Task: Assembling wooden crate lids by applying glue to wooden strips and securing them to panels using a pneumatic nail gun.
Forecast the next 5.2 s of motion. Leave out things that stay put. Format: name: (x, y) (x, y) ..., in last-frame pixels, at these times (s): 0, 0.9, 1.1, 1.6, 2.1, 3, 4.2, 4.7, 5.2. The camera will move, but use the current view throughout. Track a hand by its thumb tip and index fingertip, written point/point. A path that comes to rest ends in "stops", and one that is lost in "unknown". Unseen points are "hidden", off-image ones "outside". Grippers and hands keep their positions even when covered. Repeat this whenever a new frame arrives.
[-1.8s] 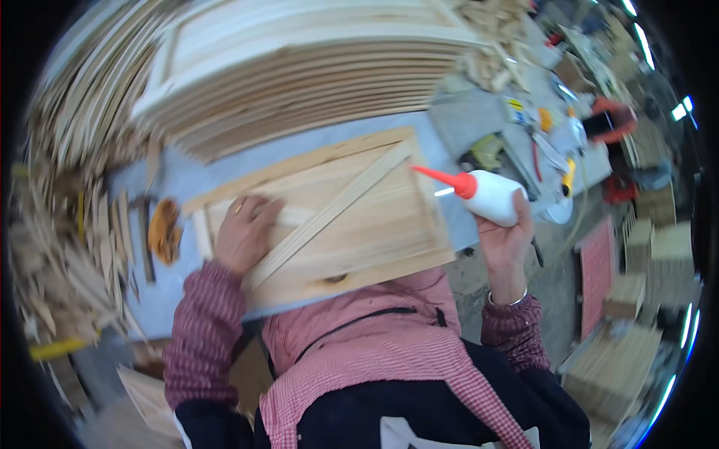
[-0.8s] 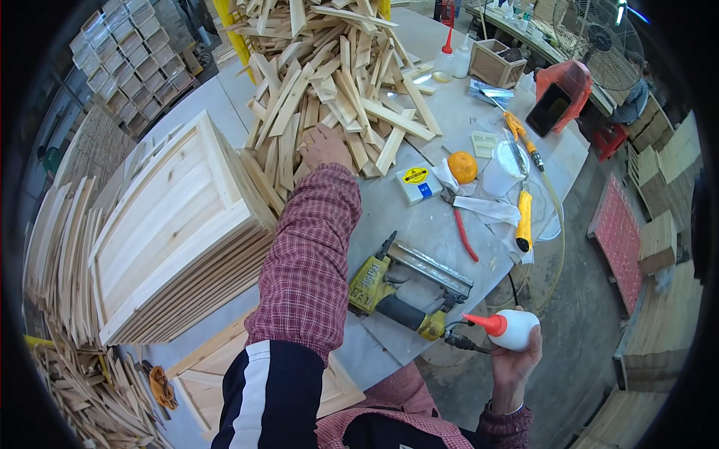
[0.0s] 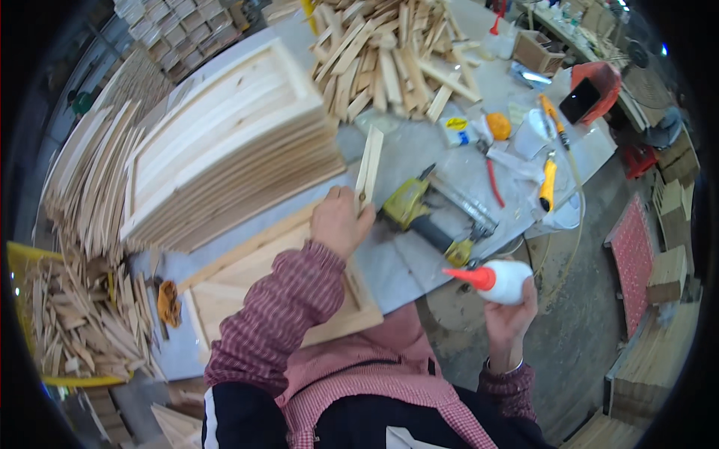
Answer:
white glue bottle with red nozzle: (501, 282) (486, 274) (498, 276) (451, 285) (422, 310) (492, 301) (530, 284) (510, 289) (506, 299)
short wooden strip with a dark knot: (367, 174) (326, 284) (338, 292) (253, 297) (244, 306) (372, 190) (403, 170) stops
short plain wooden strip with angled ends: hidden hidden hidden hidden hidden hidden (393, 75) (326, 228) (316, 279)
left hand: (369, 207)/(351, 202) (318, 294)/(333, 284) (308, 302)/(315, 281) (228, 287)/(257, 277) (223, 293)/(245, 289) (354, 194)/(356, 186) (404, 97)/(393, 103) (315, 263)/(310, 264) (323, 323)/(321, 312)
right hand: (530, 277)/(512, 259) (513, 284)/(504, 255) (520, 287)/(520, 247) (470, 301)/(487, 245) (434, 343)/(467, 258) (518, 315)/(528, 267) (551, 289)/(551, 264) (534, 295)/(530, 258) (535, 311)/(530, 267)

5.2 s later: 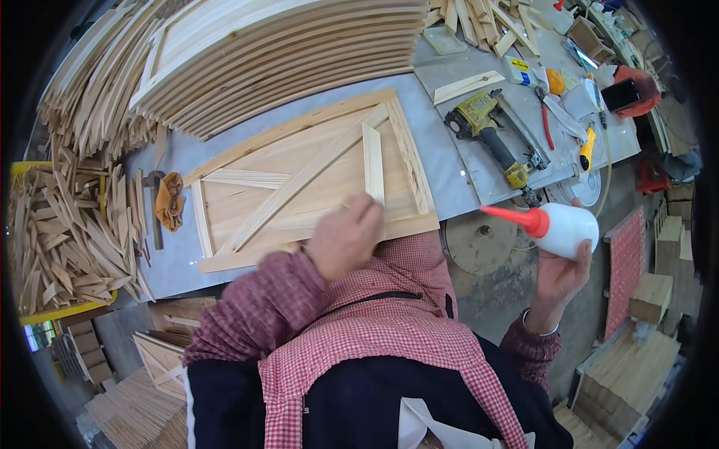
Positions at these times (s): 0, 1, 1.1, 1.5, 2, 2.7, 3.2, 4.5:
white glue bottle with red nozzle: (561, 228) (580, 196) (611, 224) (505, 228) (447, 247) (436, 207) (469, 146) (494, 62)
short plain wooden strip with angled ends: (373, 168) (358, 182) (350, 185) (335, 173) (318, 171) (322, 181) (334, 185) (371, 204)
left hand: (371, 223)/(373, 208) (345, 162)/(370, 161) (339, 166)/(363, 169) (316, 155)/(341, 161) (298, 150)/(325, 157) (303, 157)/(336, 152) (312, 166)/(350, 155) (357, 213)/(371, 186)
right hand: (591, 241)/(581, 205) (612, 263)/(658, 188) (584, 231)/(648, 172) (529, 259)/(572, 180) (478, 278)/(528, 184) (461, 237)/(525, 160) (487, 164)/(539, 120) (517, 59)/(525, 61)

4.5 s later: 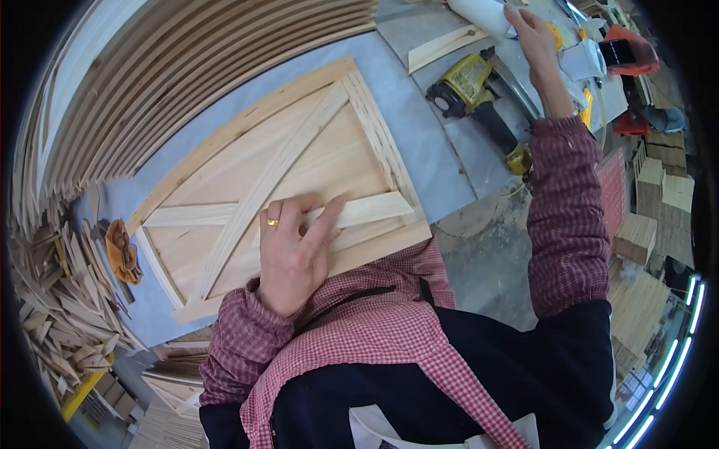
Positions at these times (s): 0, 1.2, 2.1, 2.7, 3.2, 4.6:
short plain wooden strip with angled ends: (343, 214) (329, 212) (332, 208) (311, 219) stops
yellow-green pneumatic nail gun: (479, 99) (479, 99) (479, 99) (479, 99) (479, 99) (401, 221)
left hand: (327, 234)/(339, 200) (335, 224)/(350, 200) (253, 224)/(235, 201) (254, 227)/(236, 200) (253, 228)/(236, 199) (251, 222)/(236, 199)
right hand: (511, 10)/(516, 12) (406, 212)/(420, 199) (406, 213)/(420, 197) (351, 133)/(337, 103) (414, 135)/(404, 105) (397, 275)/(406, 235)

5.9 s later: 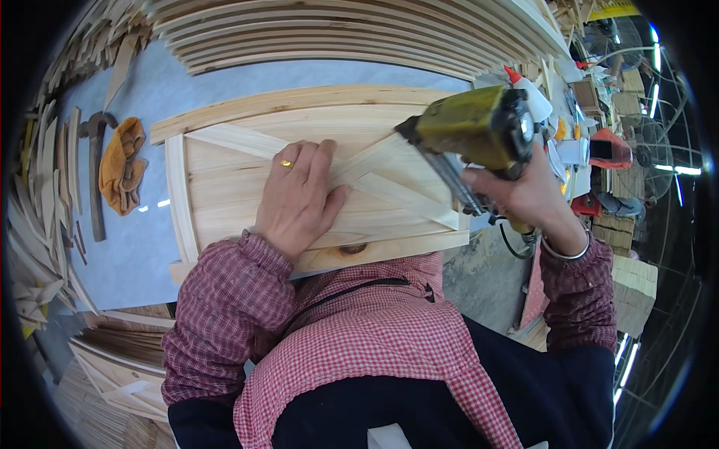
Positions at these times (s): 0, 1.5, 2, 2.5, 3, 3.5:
yellow-green pneumatic nail gun: (472, 137) (299, 76) (315, 85) (338, 213) (321, 223) (525, 177)
left hand: (340, 187)/(332, 144) (238, 145)/(216, 104) (238, 142)/(217, 101) (254, 274)/(227, 238) (258, 270)/(234, 237) (239, 278)/(242, 257)
right hand: (462, 175)/(464, 160) (282, 132)/(296, 111) (296, 147)/(309, 117) (334, 276)/(333, 235) (337, 281)/(334, 246) (514, 200)/(521, 191)

